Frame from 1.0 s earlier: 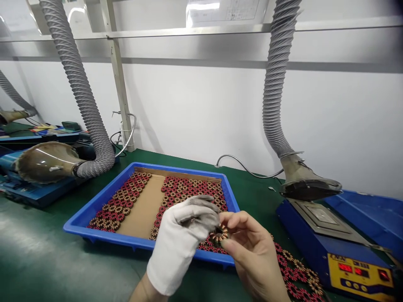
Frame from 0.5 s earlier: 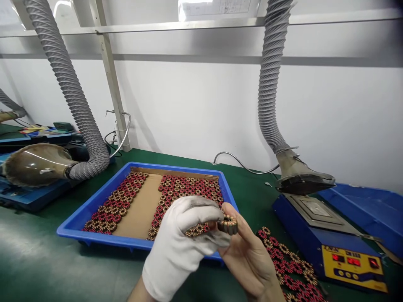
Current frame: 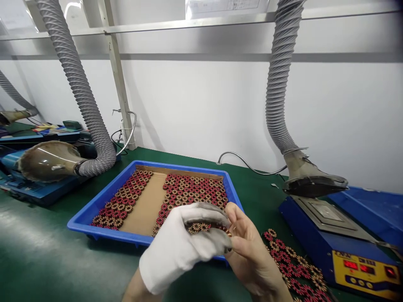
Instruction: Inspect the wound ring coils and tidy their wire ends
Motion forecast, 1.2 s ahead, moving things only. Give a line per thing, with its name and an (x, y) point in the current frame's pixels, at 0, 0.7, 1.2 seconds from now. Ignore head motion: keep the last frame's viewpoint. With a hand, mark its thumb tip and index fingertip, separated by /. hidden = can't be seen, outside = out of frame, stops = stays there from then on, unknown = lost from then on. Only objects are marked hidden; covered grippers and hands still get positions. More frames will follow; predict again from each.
left hand: (226, 232)/(232, 227) (222, 232)/(228, 232) (223, 242)/(237, 238)
right hand: (231, 239)/(233, 225) (232, 236)/(235, 225) (214, 243)/(223, 207)

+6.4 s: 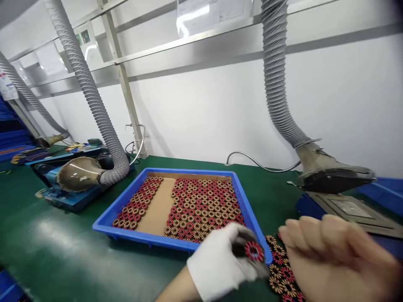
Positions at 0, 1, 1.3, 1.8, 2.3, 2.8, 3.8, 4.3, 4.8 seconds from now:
red-wound ring coil: (254, 252) (240, 240) (236, 233) (232, 232) (231, 232) (235, 230) (235, 228) (237, 228) (237, 231)
left hand: (266, 283)/(258, 248) (249, 246)/(240, 235) (267, 240)/(243, 243) (254, 248)/(237, 231) (245, 228)/(231, 226) (234, 221)/(241, 226) stops
right hand: (329, 218)/(334, 264) (274, 216)/(265, 232) (240, 229)/(231, 236) (247, 230)/(239, 238) (240, 229)/(242, 249) (242, 224)/(243, 241) (244, 229)/(240, 241) (243, 217)/(246, 222) (248, 222)/(248, 243)

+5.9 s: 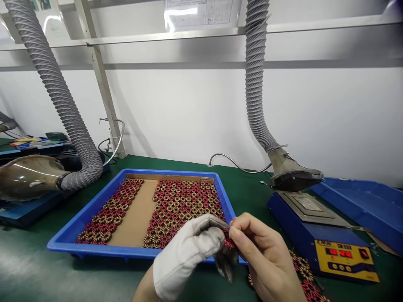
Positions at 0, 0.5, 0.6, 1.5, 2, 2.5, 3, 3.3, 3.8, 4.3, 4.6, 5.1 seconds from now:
red-wound ring coil: (227, 241) (223, 242) (223, 243) (226, 245) (224, 240) (223, 237) (223, 235) (217, 229) (224, 241) (222, 243) (220, 242) (221, 235)
left hand: (227, 233)/(227, 238) (221, 232)/(227, 236) (221, 231)/(227, 237) (223, 232)/(228, 239) (222, 227)/(223, 239) (219, 224)/(221, 238) (219, 221)/(224, 233) (226, 230)/(229, 224) (250, 263)/(229, 241) (244, 258)/(229, 240) (243, 263)/(226, 236) (221, 231)/(225, 232)
right hand: (232, 227)/(232, 247) (227, 231)/(226, 252) (228, 231)/(227, 254) (228, 236)/(230, 257) (228, 227)/(226, 247) (227, 222)/(224, 241) (227, 222)/(224, 239) (231, 225)/(231, 243) (229, 237)/(216, 233) (234, 236)/(228, 242) (226, 236)/(227, 251) (229, 232)/(229, 248)

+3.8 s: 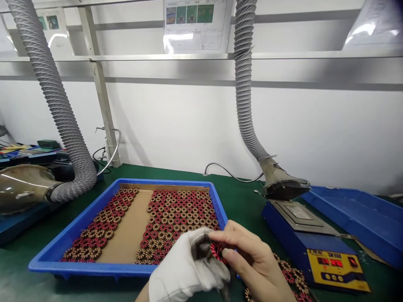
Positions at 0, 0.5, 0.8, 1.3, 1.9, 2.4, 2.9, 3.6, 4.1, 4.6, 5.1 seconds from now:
red-wound ring coil: (218, 252) (216, 254) (214, 253) (215, 246) (217, 248) (219, 253) (218, 249) (219, 250) (212, 243) (217, 255) (216, 252)
left hand: (242, 272)/(223, 251) (236, 268)/(222, 251) (236, 274)/(219, 247) (215, 241)/(218, 243) (216, 242)/(221, 244) (219, 245)/(222, 249) (219, 242)/(223, 249) (219, 241)/(222, 248) (220, 247)/(222, 235) (244, 282)/(225, 259) (239, 280)/(222, 247)
right hand: (222, 247)/(210, 244) (226, 246)/(221, 253) (219, 246)/(221, 262) (222, 242)/(223, 259) (224, 241)/(224, 257) (225, 241)/(222, 259) (224, 241)/(223, 261) (225, 237)/(223, 256) (226, 243)/(229, 266) (221, 253)/(213, 261) (226, 247)/(220, 258)

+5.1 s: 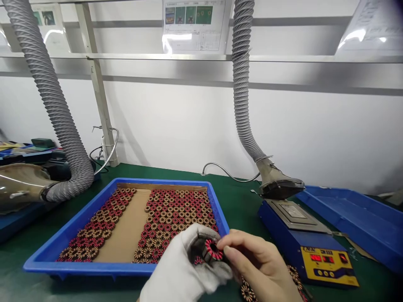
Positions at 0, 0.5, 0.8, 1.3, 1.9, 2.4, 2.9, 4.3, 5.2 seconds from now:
red-wound ring coil: (213, 249) (214, 247) (216, 248) (216, 244) (215, 245) (216, 251) (207, 242) (212, 257) (205, 250)
left hand: (235, 276)/(220, 245) (227, 252)/(217, 244) (216, 237)/(215, 244) (213, 235)/(216, 241) (211, 233)/(219, 241) (222, 244)/(219, 245) (215, 246)/(213, 237) (211, 251)/(217, 255) (207, 254)/(214, 254)
right hand: (224, 244)/(218, 255) (220, 239)/(218, 258) (220, 238)/(219, 252) (223, 238)/(222, 252) (224, 231)/(222, 248) (233, 232)/(227, 243) (220, 244)/(223, 264) (236, 243)/(231, 246) (226, 241)/(231, 269)

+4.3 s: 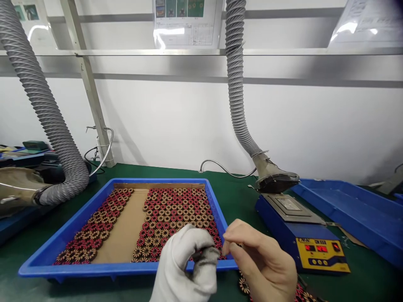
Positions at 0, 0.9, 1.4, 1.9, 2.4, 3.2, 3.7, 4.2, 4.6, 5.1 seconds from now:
red-wound ring coil: (207, 253) (200, 247) (202, 252) (197, 249) (200, 252) (199, 253) (197, 256) (197, 247) (199, 249) (201, 249)
left hand: (207, 248)/(212, 251) (202, 250)/(209, 250) (194, 252)/(207, 255) (191, 244)/(202, 245) (192, 251)/(205, 256) (195, 248)/(206, 258) (191, 248)/(202, 255) (199, 254)/(209, 256) (199, 250)/(208, 255) (202, 255)/(211, 255)
right hand: (230, 238)/(225, 242) (221, 237)/(226, 264) (219, 246)/(212, 251) (223, 233)/(219, 252) (217, 245)/(209, 254) (213, 246)/(207, 246) (224, 239)/(222, 253) (217, 240)/(223, 266) (214, 249)/(211, 243) (221, 241)/(230, 269)

